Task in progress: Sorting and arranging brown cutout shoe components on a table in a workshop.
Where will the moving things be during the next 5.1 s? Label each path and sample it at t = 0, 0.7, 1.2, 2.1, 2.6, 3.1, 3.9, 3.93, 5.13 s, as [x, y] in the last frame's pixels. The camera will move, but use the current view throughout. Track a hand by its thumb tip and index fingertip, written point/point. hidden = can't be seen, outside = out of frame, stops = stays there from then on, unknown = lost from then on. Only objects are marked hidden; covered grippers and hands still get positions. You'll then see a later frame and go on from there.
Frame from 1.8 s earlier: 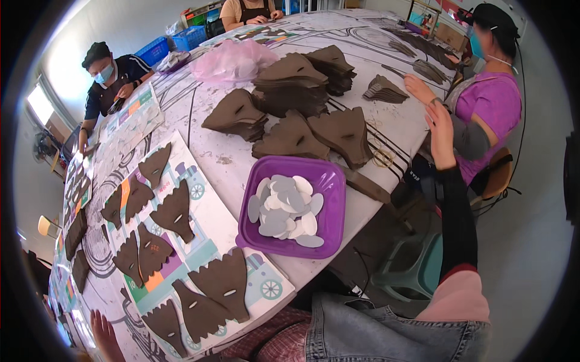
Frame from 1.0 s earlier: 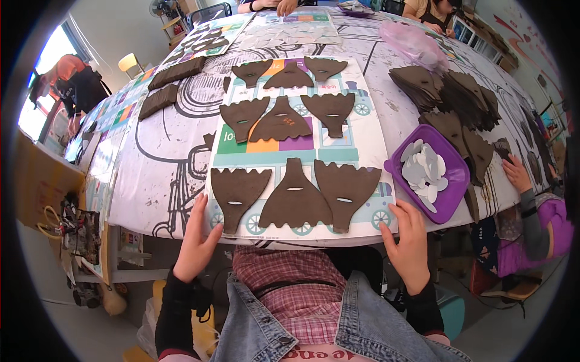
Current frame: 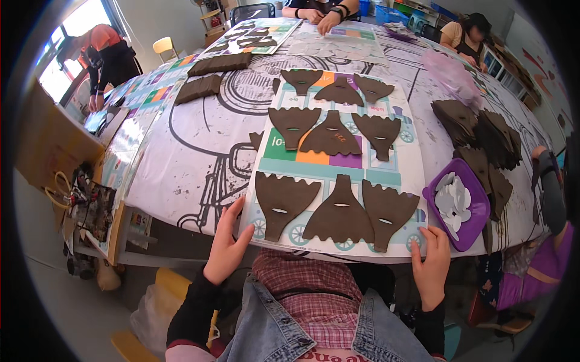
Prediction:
left hand: [251, 228]/[243, 200] [207, 140]/[213, 130] [204, 127]/[203, 124] [189, 120]/[179, 112] [195, 108]/[185, 100] [187, 103]/[180, 100] [185, 116]/[180, 114] [192, 122]/[185, 117] [227, 198]/[223, 182]
right hand: [416, 245]/[425, 231] [428, 232]/[429, 223] [352, 178]/[343, 166] [220, 100]/[230, 92] [214, 99]/[220, 93] [220, 95]/[223, 88] [409, 249]/[407, 245] [407, 248]/[404, 245] [386, 234]/[388, 231]

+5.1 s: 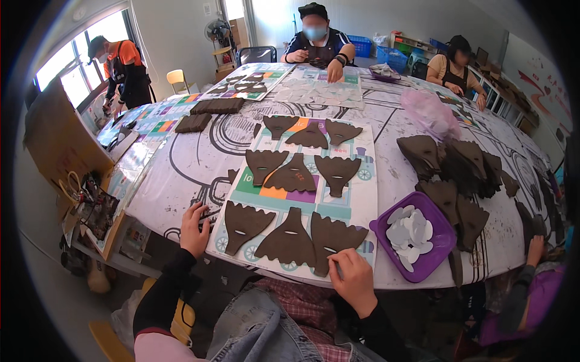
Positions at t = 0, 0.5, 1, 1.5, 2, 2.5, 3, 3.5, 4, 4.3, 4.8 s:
stack of brown fan-shaped cutouts: hidden hidden hidden hidden hidden [145, 150] [162, 147] [217, 162] [329, 317] [454, 239] [523, 183]
left hand: [206, 221]/[204, 208] [208, 223]/[207, 209] [229, 207]/[228, 188] [227, 225]/[225, 199] [225, 149]/[231, 138] [176, 146]/[153, 133] [160, 153]/[154, 151] [200, 166]/[213, 156] [281, 297]/[318, 309] [283, 220]/[312, 172] [216, 181]/[213, 162]
right hand: [333, 263]/[335, 260] [337, 262]/[339, 259] [362, 264]/[369, 254] [363, 266]/[379, 249] [370, 270]/[383, 251] [376, 271]/[386, 253] [375, 272]/[386, 254] [324, 274]/[339, 244] [332, 307]/[314, 284] [445, 281]/[463, 248] [528, 189]/[521, 191]

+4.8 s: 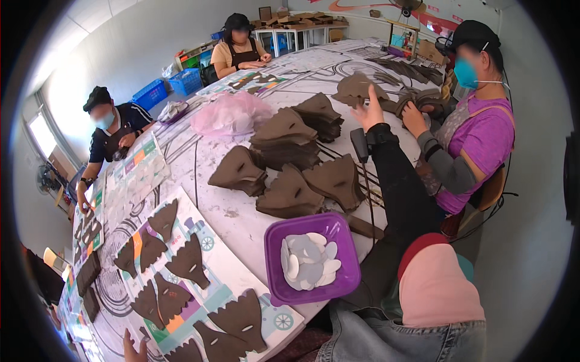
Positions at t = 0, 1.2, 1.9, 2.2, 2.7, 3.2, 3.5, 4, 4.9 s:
left hand: [145, 343]/[128, 330] [135, 332]/[125, 319] [136, 322]/[133, 314] [137, 321]/[134, 313] [141, 322]/[138, 314] [138, 326]/[136, 318] [138, 327]/[135, 319] [126, 328]/[121, 320] [125, 328]/[120, 324]
right hand: [369, 92]/[363, 98] [262, 353]/[259, 357] [275, 308]/[273, 310] [271, 301]/[270, 304] [279, 301]/[279, 302] [270, 309]/[269, 313] stops

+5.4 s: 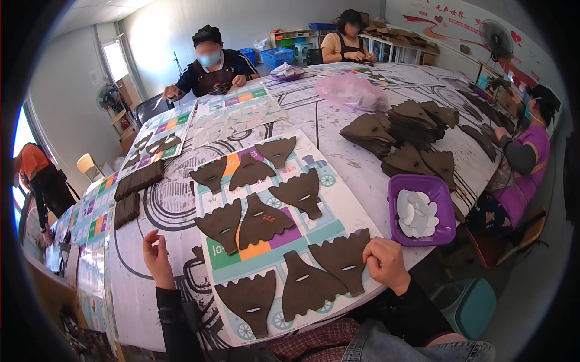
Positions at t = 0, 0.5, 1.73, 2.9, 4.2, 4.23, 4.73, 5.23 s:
left hand: [164, 239]/[160, 233] [159, 240]/[150, 231] [158, 236]/[172, 236] [163, 236]/[178, 238] [173, 236]/[181, 235] [171, 236]/[180, 236] [169, 240]/[177, 240] [158, 239]/[164, 236]

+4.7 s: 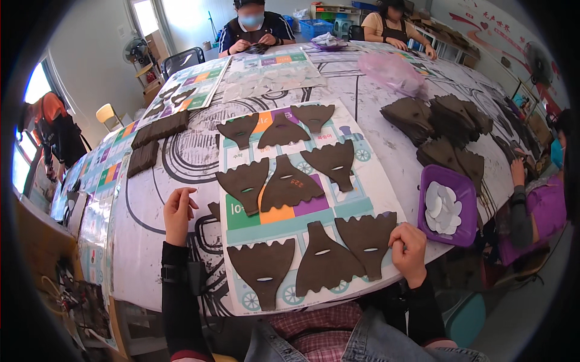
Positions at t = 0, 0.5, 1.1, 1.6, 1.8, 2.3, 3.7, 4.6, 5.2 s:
translucent plastic bag: hidden hidden hidden [461, 247] [440, 238] [409, 225] hidden [481, 263] [492, 288]
left hand: [185, 190]/[194, 191] [173, 189]/[180, 186] [242, 200]/[253, 199] [312, 267]/[314, 264] [365, 320]/[378, 310] [411, 270]/[427, 266] [420, 296]/[422, 287] [463, 291]/[456, 259] [474, 271]/[478, 270]
right hand: [399, 238]/[397, 241] [404, 242]/[401, 244] [480, 269]/[479, 270] [457, 271]/[455, 272] [421, 267]/[418, 267] [412, 232]/[410, 231] [384, 150]/[380, 145] [510, 237]/[507, 241] [462, 288]/[459, 278]

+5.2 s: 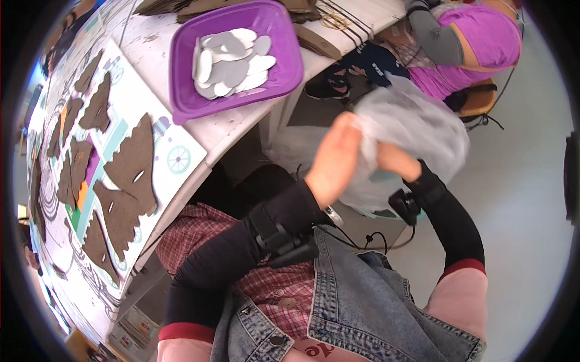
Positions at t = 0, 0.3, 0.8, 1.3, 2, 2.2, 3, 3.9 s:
translucent plastic bag: [403, 145] [375, 178] [354, 197] [341, 199] [322, 137] [321, 143] stops
handful of white and grey oval pieces: hidden hidden hidden hidden [365, 140] [367, 135] [263, 24] [234, 66]
left hand: [348, 129]/[357, 125] [425, 216]/[428, 207] [437, 269]/[431, 255] [427, 242]/[419, 237] [295, 110]/[310, 109] [286, 108]/[302, 103] [282, 110]/[299, 103] [280, 114]/[296, 107]
right hand: [355, 153]/[344, 141] [328, 148]/[318, 137] [313, 153]/[304, 141] [316, 151]/[308, 137] [352, 138]/[351, 123] [360, 135]/[361, 121] [259, 33]/[256, 16] [219, 33]/[219, 28]

